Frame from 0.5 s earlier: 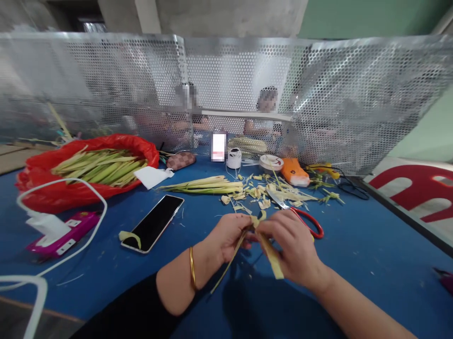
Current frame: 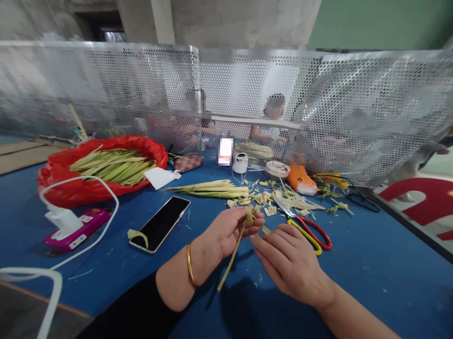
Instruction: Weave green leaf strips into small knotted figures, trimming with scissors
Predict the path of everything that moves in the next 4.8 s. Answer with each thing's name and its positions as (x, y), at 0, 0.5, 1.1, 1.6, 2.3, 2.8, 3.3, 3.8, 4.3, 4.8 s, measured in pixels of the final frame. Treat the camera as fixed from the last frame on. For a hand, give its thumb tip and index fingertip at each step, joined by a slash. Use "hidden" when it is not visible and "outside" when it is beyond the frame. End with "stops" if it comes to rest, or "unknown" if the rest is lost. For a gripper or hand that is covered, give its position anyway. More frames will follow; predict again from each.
knotted green leaf strip figure: (250, 217) (259, 227) (261, 224) (251, 214) (251, 219) (259, 223) (264, 225) (270, 224) (253, 211) (262, 216)
left hand: (255, 208)/(258, 213) (265, 218)/(265, 222) (261, 214)/(263, 215) (249, 206)/(253, 206) (251, 212)/(257, 212) (264, 212)/(260, 218) (271, 217)/(260, 223) (272, 220)/(266, 219) (260, 210)/(253, 207) (266, 218)/(258, 215)
right hand: (260, 249)/(248, 243) (265, 241)/(258, 244) (268, 217)/(271, 225) (269, 223)/(266, 221) (263, 235)/(256, 236) (270, 224)/(270, 228) (271, 219)/(282, 230) (272, 218)/(283, 228) (276, 222)/(270, 210) (283, 220)/(282, 224)

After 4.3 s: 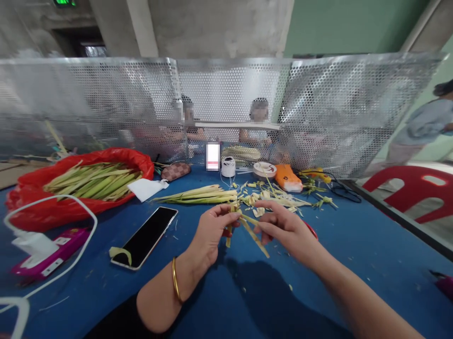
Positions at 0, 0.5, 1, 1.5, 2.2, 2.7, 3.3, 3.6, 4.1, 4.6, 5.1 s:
knotted green leaf strip figure: (236, 216) (244, 220) (243, 216) (249, 224) (264, 248) (268, 253) (251, 227) (247, 222) (239, 213) (241, 215) (247, 218)
left hand: (243, 214)/(237, 211) (249, 222)/(242, 219) (246, 219)/(241, 216) (255, 229)/(250, 225) (267, 258)/(268, 254) (271, 267)/(281, 258) (256, 236)/(256, 226) (255, 229)/(254, 220) (245, 217)/(243, 211) stops
right hand: (258, 224)/(253, 212) (263, 222)/(263, 226) (261, 224)/(266, 236) (256, 222)/(259, 235) (262, 212)/(266, 223) (265, 206)/(267, 214) (255, 233)/(253, 234) (266, 219)/(256, 220) (246, 236)/(246, 241) (231, 259)/(237, 266) (258, 219)/(257, 226)

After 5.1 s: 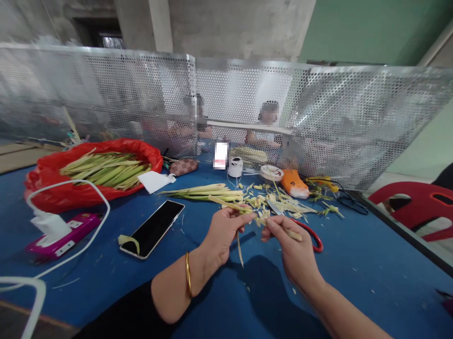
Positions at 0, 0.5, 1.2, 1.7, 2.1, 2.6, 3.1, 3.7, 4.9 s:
knotted green leaf strip figure: (256, 218) (261, 231) (277, 263) (260, 231) (254, 228) (260, 236) (260, 226) (255, 226) (267, 230)
left hand: (257, 216)/(250, 209) (266, 227)/(272, 230) (288, 264)/(288, 285) (265, 221)/(269, 227) (261, 220)/(257, 226) (266, 237)/(261, 244) (264, 222)/(262, 226) (261, 222)/(258, 222) (272, 229)/(273, 238)
right hand: (268, 220)/(267, 227) (299, 199)/(271, 210) (266, 224)/(270, 230) (266, 217)/(260, 226) (267, 228)/(261, 232) (277, 219)/(269, 222) (279, 214)/(275, 223) (261, 238)/(271, 252) (286, 214)/(282, 211)

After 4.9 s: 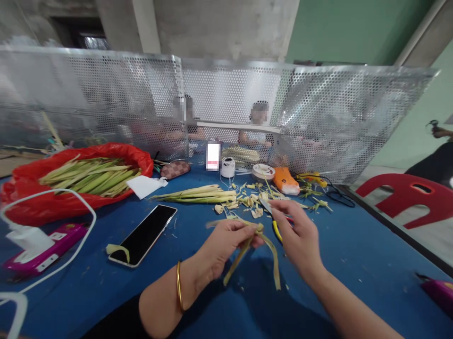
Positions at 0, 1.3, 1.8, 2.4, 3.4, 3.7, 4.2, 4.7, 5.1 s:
knotted green leaf strip figure: (258, 230) (249, 216) (247, 218) (253, 225) (257, 227) (256, 230) (244, 218) (251, 219) (249, 224)
left hand: (262, 228)/(264, 237) (253, 220)/(249, 212) (251, 225)/(250, 222) (251, 221)/(252, 238) (257, 223)/(262, 238) (262, 234)/(262, 242) (245, 215)/(250, 218) (252, 221)/(255, 225) (255, 226)/(254, 228)
right hand: (275, 212)/(271, 210) (267, 224)/(267, 218) (255, 230)/(256, 241) (260, 216)/(251, 221) (262, 216)/(257, 222) (259, 218)/(257, 226) (256, 222)/(253, 226) (256, 225)/(250, 227) (255, 228)/(252, 234)

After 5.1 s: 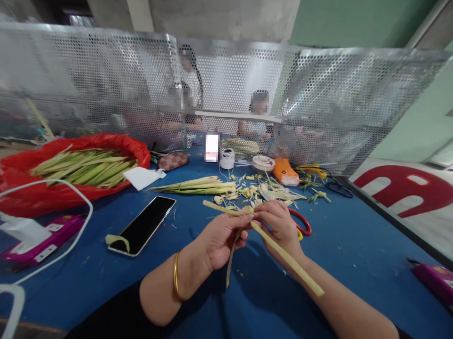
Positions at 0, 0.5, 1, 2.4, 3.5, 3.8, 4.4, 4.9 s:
knotted green leaf strip figure: (248, 214) (246, 212) (233, 207) (251, 238) (247, 222) (248, 219) (238, 209) (240, 215)
left hand: (254, 216)/(253, 217) (252, 211)/(254, 215) (238, 200)/(240, 206) (263, 235)/(258, 241) (250, 213)/(252, 219) (249, 213)/(253, 218) (236, 206)/(242, 206) (242, 211)/(246, 214)
right hand: (254, 218)/(251, 223) (251, 217)/(247, 219) (246, 234)/(253, 246) (252, 231)/(252, 237) (254, 219)/(254, 223) (251, 215)/(251, 223) (253, 220)/(247, 210) (252, 232)/(243, 232)

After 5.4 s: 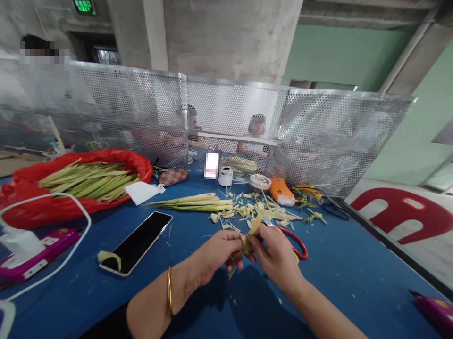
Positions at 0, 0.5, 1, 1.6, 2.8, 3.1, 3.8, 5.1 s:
knotted green leaf strip figure: (247, 242) (251, 238) (239, 230) (243, 233) (250, 245) (255, 256) (265, 279) (247, 237)
left hand: (254, 242)/(254, 252) (253, 246)/(255, 251) (242, 228)/(236, 224) (248, 236)/(240, 232) (254, 256)/(247, 251) (254, 265)/(253, 258) (270, 293)/(266, 291) (255, 239)/(250, 238)
right hand: (253, 234)/(258, 248) (256, 233)/(261, 246) (251, 249)/(245, 228) (270, 224)/(262, 231) (249, 238)/(251, 229) (250, 238)/(257, 247) (257, 227)/(255, 233) (258, 223)/(255, 232)

